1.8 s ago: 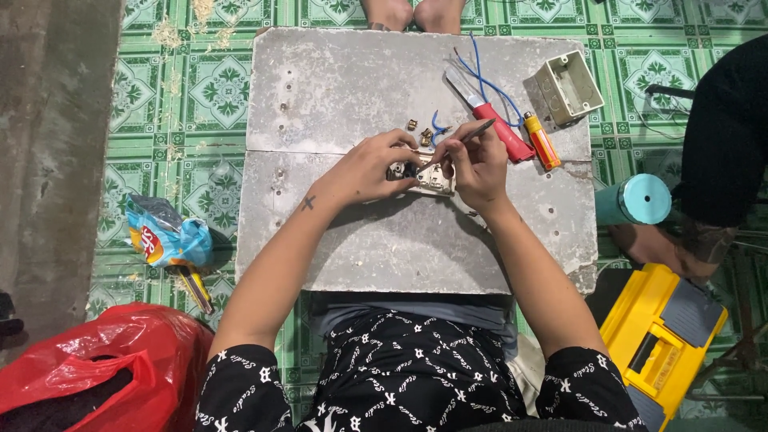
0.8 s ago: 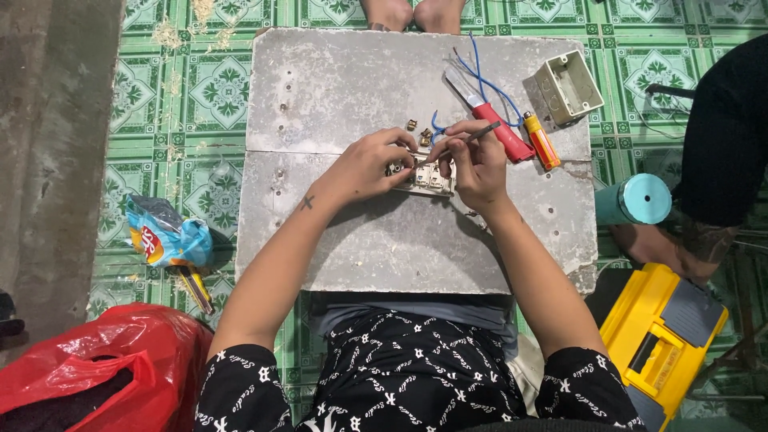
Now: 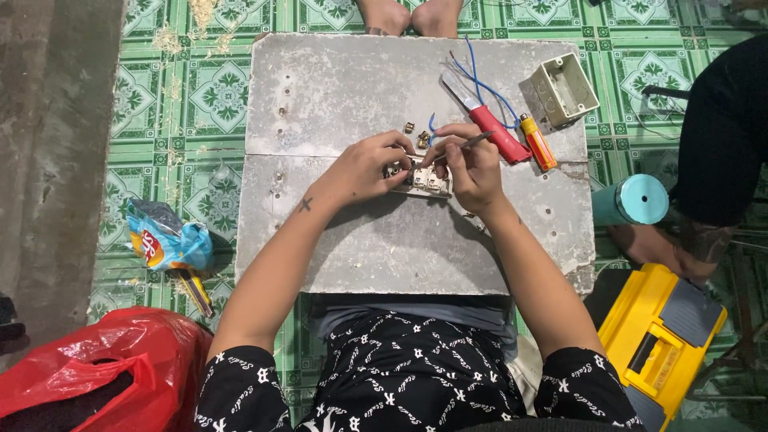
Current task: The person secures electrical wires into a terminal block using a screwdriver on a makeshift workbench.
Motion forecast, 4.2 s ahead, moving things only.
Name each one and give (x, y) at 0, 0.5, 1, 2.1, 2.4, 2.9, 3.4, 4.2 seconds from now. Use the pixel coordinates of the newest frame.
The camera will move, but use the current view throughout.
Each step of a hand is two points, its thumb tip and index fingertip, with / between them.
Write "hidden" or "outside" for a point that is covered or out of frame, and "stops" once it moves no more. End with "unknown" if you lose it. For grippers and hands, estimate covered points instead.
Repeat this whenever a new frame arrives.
thin metal screwdriver: (456, 150) (453, 153) (445, 159) (438, 163) (439, 166) (437, 165) stops
right hand: (452, 143)/(437, 136) (449, 145)/(436, 139) (438, 149)/(425, 147) (431, 152)/(419, 148) (436, 152)/(422, 149) (431, 153)/(419, 149) (433, 154)/(417, 151) (422, 159)/(417, 162)

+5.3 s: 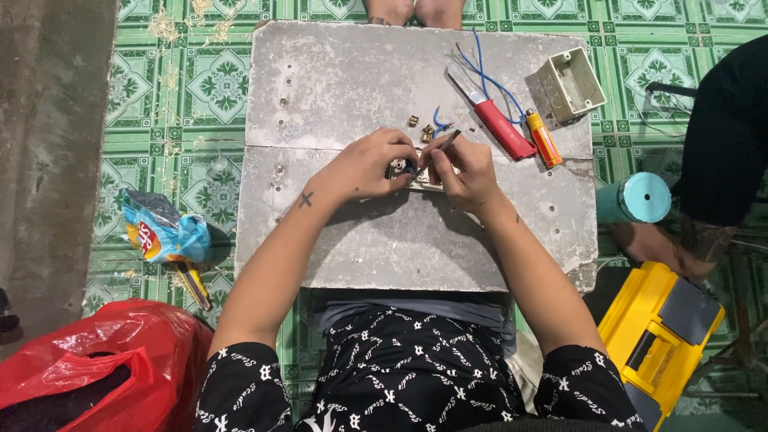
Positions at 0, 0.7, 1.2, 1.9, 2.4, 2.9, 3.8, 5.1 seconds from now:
right hand: (437, 146)/(425, 150) (432, 147)/(425, 151) (429, 149)/(424, 154) (432, 148)/(428, 153) (429, 150)/(425, 155) (430, 150)/(426, 155) (427, 152)/(424, 156) (421, 154)/(422, 160)

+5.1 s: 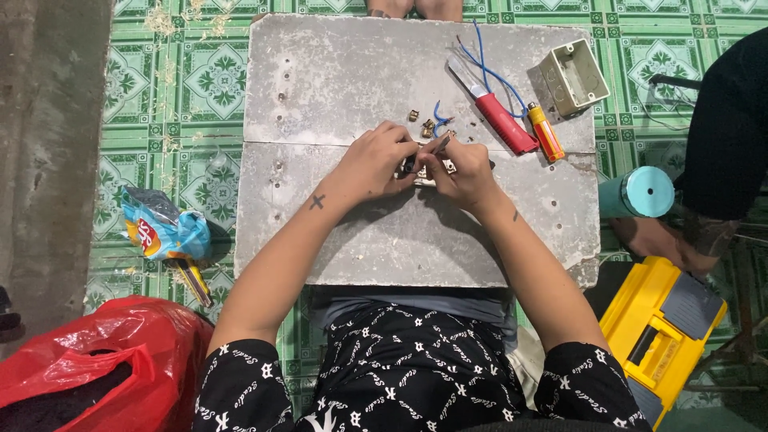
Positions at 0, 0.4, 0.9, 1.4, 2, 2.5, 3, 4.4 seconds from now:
thin metal screwdriver: (434, 151) (435, 151) (436, 147) (437, 140) (437, 148) (442, 142) (455, 136) (502, 85)
left hand: (409, 176)/(410, 160) (410, 175)/(408, 159) (410, 177)/(409, 159) (408, 177)/(411, 155) (408, 176)/(409, 157) (408, 178)/(412, 154) (415, 168)/(414, 160) (410, 156)/(410, 153)
right hand: (422, 149)/(423, 155) (420, 149)/(421, 156) (422, 149)/(420, 154) (429, 147)/(419, 145) (422, 157)/(421, 157) (429, 144)/(427, 145) (447, 137)/(444, 136) (496, 92)/(492, 80)

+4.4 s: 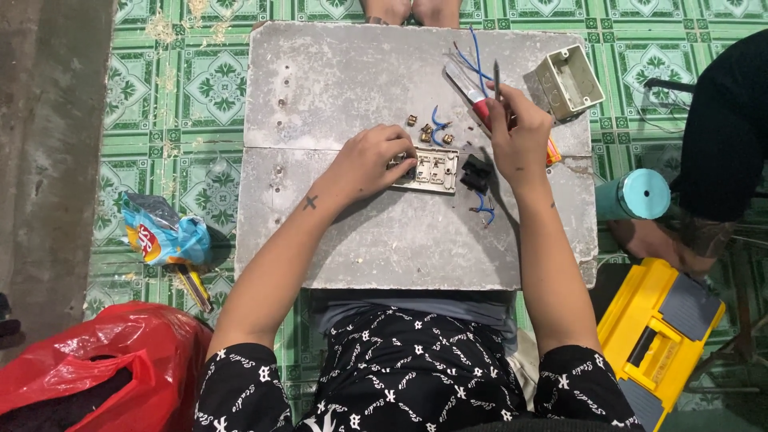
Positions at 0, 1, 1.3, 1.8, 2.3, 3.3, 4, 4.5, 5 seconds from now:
thin metal screwdriver: (498, 91) (466, 128) (476, 141) stops
left hand: (408, 161)/(408, 158) (410, 154)/(408, 153) (413, 148)/(412, 148) (415, 151)/(410, 149) (415, 148)/(416, 151) (415, 151)/(414, 160) (415, 150)/(418, 156) (415, 180)/(415, 146) (404, 188)/(411, 153)
right hand: (492, 98)/(487, 87) (465, 131)/(462, 121) (437, 138)/(433, 127) (433, 153)/(430, 149) (439, 145)/(431, 136) (420, 154)/(422, 153) (422, 155)/(425, 159) (423, 179)/(426, 175) (425, 183)/(427, 179)

